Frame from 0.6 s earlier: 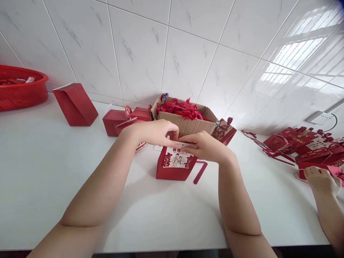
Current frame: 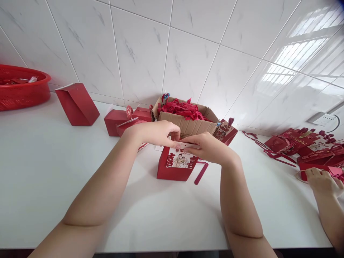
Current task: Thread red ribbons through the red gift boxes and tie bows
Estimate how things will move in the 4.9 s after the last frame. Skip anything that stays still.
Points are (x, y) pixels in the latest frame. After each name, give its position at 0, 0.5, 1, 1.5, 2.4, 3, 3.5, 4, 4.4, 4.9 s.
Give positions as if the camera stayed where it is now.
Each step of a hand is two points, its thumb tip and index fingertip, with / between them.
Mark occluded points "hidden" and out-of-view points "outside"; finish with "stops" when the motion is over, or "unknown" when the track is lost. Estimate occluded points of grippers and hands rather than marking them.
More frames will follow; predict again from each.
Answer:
red paper gift box: (176, 161) (176, 162) (176, 162) (178, 162) (185, 141) (166, 124) (139, 110) (144, 112) (148, 114) (155, 123)
white printed wedding card: (180, 156) (178, 157) (178, 157) (179, 157) (187, 130) (167, 108) (137, 91) (143, 95) (148, 98) (156, 107)
left hand: (183, 148)/(175, 144) (179, 150)/(173, 144) (178, 151)/(174, 145) (184, 148)/(182, 148) (195, 117)/(190, 118) (175, 97)/(167, 95) (148, 82)/(135, 75) (156, 83)/(140, 79) (159, 86)/(144, 84) (167, 96)/(156, 94)
right hand: (187, 149)/(178, 148) (183, 150)/(176, 151) (183, 151)/(180, 156) (183, 150)/(183, 150) (196, 123)/(196, 121) (211, 110)/(200, 111) (194, 146)/(194, 149) (191, 137)/(186, 136) (185, 139)/(183, 139) (189, 136)/(186, 135)

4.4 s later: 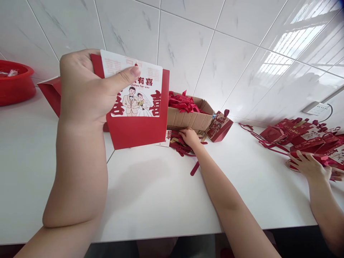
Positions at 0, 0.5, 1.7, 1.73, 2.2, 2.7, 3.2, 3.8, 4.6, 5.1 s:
red paper gift box: (135, 105) (144, 114) (175, 147) stops
white printed wedding card: (134, 87) (144, 98) (177, 140) stops
left hand: (144, 73)/(128, 72) (155, 85)/(144, 83) (181, 134)/(175, 134) stops
right hand: (180, 132)/(179, 133) (184, 129)/(182, 128) (194, 127)/(195, 127) (195, 127)/(195, 127) (194, 127)/(195, 127) (195, 125)/(195, 126) (196, 125)/(196, 126) (192, 124)/(192, 123) (184, 134)/(181, 132) (184, 133)/(182, 131)

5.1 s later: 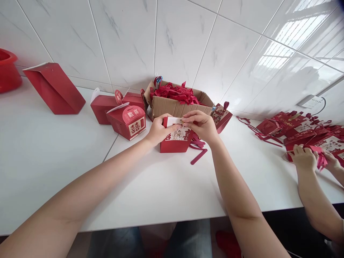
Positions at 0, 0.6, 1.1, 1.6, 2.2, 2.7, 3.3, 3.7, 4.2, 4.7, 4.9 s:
white printed wedding card: (178, 130) (178, 130) (178, 130) (177, 130) (177, 131) (177, 125) (182, 134) (179, 134) (182, 133) (182, 133) (185, 132)
gold ribbon strip: hidden hidden (196, 142) hidden hidden (192, 142) (180, 118) (174, 112) (173, 110) (173, 110) (176, 109)
left hand: (181, 126)/(174, 124) (182, 127)/(174, 124) (181, 127)/(174, 124) (182, 127)/(174, 124) (184, 128)/(176, 125) (186, 130)/(170, 110) (180, 123)/(170, 119) (175, 116)/(168, 105) (159, 98)/(162, 95) (156, 99)/(171, 95) (159, 104)/(168, 96)
right hand: (184, 124)/(182, 122) (183, 124)/(183, 124) (185, 123)/(180, 125) (184, 123)/(180, 125) (183, 122)/(182, 125) (184, 119)/(185, 125) (187, 122)/(189, 126) (185, 124)/(186, 126) (188, 124)/(188, 125) (190, 124)/(190, 126) (191, 122)/(192, 124)

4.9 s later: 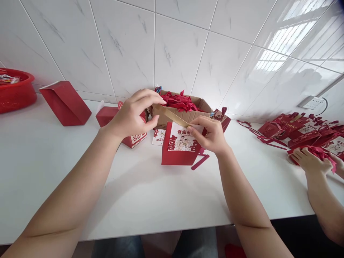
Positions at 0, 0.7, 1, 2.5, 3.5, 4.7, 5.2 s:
red paper gift box: (181, 145) (168, 164) (163, 155) (166, 146) (178, 123) (176, 134) (172, 145)
white printed wedding card: (183, 138) (168, 156) (163, 152) hidden (181, 123) (180, 129) (172, 142)
gold ribbon strip: (174, 117) (165, 120) (167, 126) (169, 139) (170, 151) (169, 140) (173, 136)
left hand: (158, 113)/(166, 106) (154, 100)/(161, 105) (159, 114)/(164, 113) (170, 136)/(171, 133) (169, 143)/(180, 144) (175, 136)/(169, 135) (169, 131)/(170, 132)
right hand: (188, 129)/(189, 131) (171, 146)/(175, 147) (172, 146)/(172, 149) (185, 141)/(178, 150) (183, 138)/(182, 145) (177, 137)/(182, 141) (179, 134)/(177, 127)

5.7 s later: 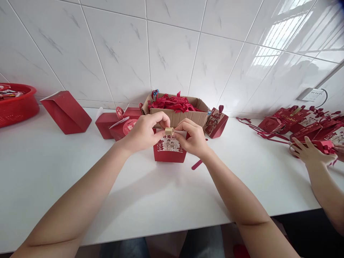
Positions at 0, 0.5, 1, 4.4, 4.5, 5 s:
red paper gift box: (170, 148) (167, 152) (167, 152) (223, 128) stops
white printed wedding card: (170, 143) (167, 145) (166, 145) (225, 119) stops
gold ribbon strip: (169, 132) (168, 128) (169, 125) (234, 110) stops
red paper gift box: (66, 113) (66, 113) (66, 113) (66, 113) (60, 111) (47, 132)
left hand: (168, 131)/(167, 130) (171, 134)/(168, 124) (171, 132)/(171, 109) unknown
right hand: (173, 134)/(176, 136) (170, 135)/(176, 137) (170, 135)/(174, 137) (164, 147)/(168, 139) (164, 146)/(168, 139) (167, 145)/(169, 138)

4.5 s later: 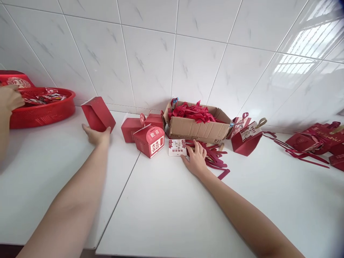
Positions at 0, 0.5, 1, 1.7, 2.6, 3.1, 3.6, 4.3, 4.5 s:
red paper gift box: (98, 115) (88, 137) (196, 195) (203, 187) (198, 192) (197, 187) (195, 188) (185, 186) (184, 187)
white printed wedding card: (177, 147) (177, 147) (177, 147) (177, 147) (177, 147) (177, 146) (187, 128) (188, 166) (187, 171)
left hand: (112, 123)/(92, 125) (96, 135)/(79, 141) (167, 183)/(164, 161) (190, 176)/(188, 171) (188, 181)/(187, 180) (188, 180)/(188, 179) (186, 176)/(185, 175) (172, 164)/(173, 159) (171, 163)/(172, 159)
right hand: (182, 155)/(186, 147) (186, 154)/(188, 146) (199, 186)/(205, 152) (206, 183)/(208, 180) (183, 154)/(189, 148) (177, 155)/(184, 141) (190, 134)/(190, 132) (191, 147)/(191, 153) (190, 150)/(191, 158)

